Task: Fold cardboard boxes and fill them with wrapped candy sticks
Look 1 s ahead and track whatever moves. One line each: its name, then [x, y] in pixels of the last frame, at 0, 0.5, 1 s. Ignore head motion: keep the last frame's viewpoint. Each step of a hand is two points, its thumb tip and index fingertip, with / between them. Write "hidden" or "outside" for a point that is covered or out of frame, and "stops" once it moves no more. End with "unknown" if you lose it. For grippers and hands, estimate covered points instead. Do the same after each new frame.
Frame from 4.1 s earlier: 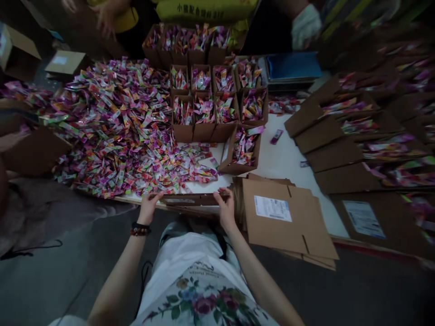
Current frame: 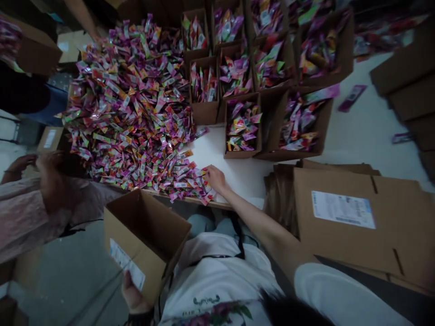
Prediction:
handful of wrapped candy sticks: hidden [166, 164] [151, 154]
right hand: [203, 176]/[201, 172] [176, 177]/[156, 166] [152, 159]/[148, 153]

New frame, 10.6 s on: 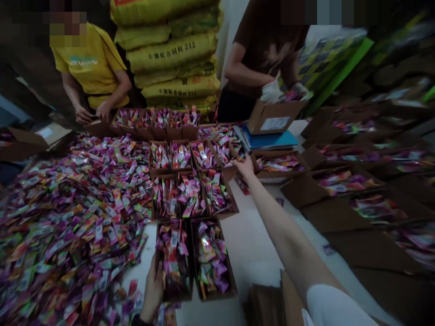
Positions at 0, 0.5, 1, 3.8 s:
cardboard box filled with candy sticks: [212, 258] [225, 273] hidden [244, 207]
left hand: [162, 263]/[160, 251] [160, 260]/[159, 249] [159, 259]/[158, 248] [159, 279]/[159, 258]
right hand: [233, 164]/[245, 156] [234, 303]/[231, 281] unknown

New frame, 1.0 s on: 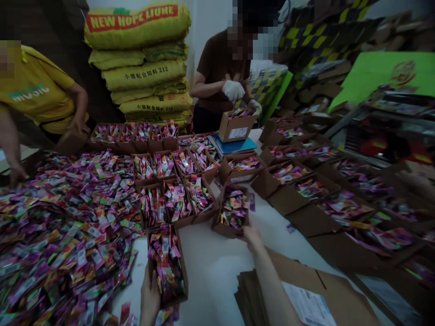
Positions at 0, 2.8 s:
left hand: [152, 268]/[150, 259] [155, 287]/[152, 266]

